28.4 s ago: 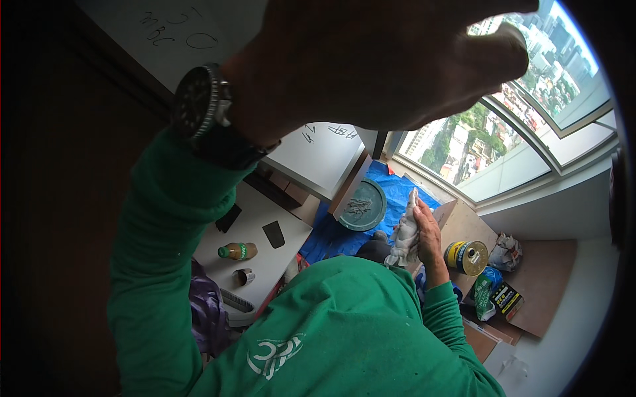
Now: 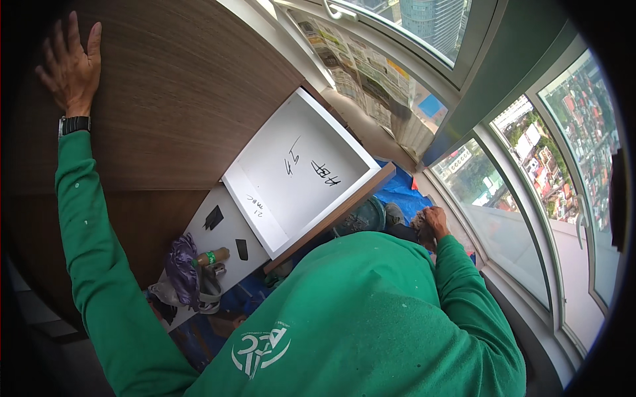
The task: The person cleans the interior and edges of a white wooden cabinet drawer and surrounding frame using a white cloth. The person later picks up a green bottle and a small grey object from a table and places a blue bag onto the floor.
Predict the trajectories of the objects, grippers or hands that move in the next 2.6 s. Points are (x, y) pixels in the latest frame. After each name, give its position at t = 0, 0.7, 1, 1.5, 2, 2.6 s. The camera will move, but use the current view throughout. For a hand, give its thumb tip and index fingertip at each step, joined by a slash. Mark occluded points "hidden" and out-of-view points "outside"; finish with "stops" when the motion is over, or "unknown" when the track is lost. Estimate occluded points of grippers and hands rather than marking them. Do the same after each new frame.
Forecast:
white cloth: (422, 228) (423, 250) (409, 265) (394, 283) (392, 274) (403, 222)
right hand: (426, 208)/(428, 211) (433, 231)/(432, 236) (423, 251)/(420, 257) (402, 276)/(399, 280) (401, 268)/(400, 269) (409, 220)/(408, 217)

